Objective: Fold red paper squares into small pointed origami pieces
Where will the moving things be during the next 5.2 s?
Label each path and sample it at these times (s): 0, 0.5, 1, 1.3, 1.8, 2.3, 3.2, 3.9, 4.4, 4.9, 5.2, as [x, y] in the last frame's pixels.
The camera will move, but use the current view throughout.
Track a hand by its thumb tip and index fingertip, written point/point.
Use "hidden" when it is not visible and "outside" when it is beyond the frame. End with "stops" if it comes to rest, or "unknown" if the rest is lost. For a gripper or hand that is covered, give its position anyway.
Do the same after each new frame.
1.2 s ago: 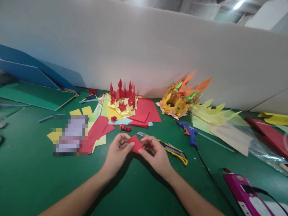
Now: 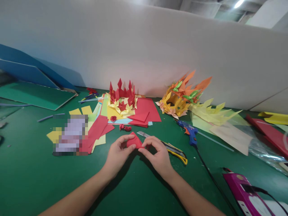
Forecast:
left hand: [138, 144]/[134, 137] [138, 147]/[136, 141] [137, 148]/[139, 142] [137, 146]/[139, 142] [139, 147]/[139, 143] [141, 146]/[137, 141] [138, 145]/[136, 140] [141, 144]/[135, 140] [139, 144]/[133, 137] [141, 146]/[133, 135] [142, 148]/[136, 139]
right hand: [139, 147]/[142, 150] [139, 147]/[139, 150] [138, 147]/[138, 151] [138, 147]/[139, 151] [140, 146]/[142, 151] [139, 145]/[141, 148] [140, 146]/[140, 156] [140, 146]/[145, 153] [140, 148]/[137, 143] [140, 148]/[138, 144] [141, 146]/[139, 147]

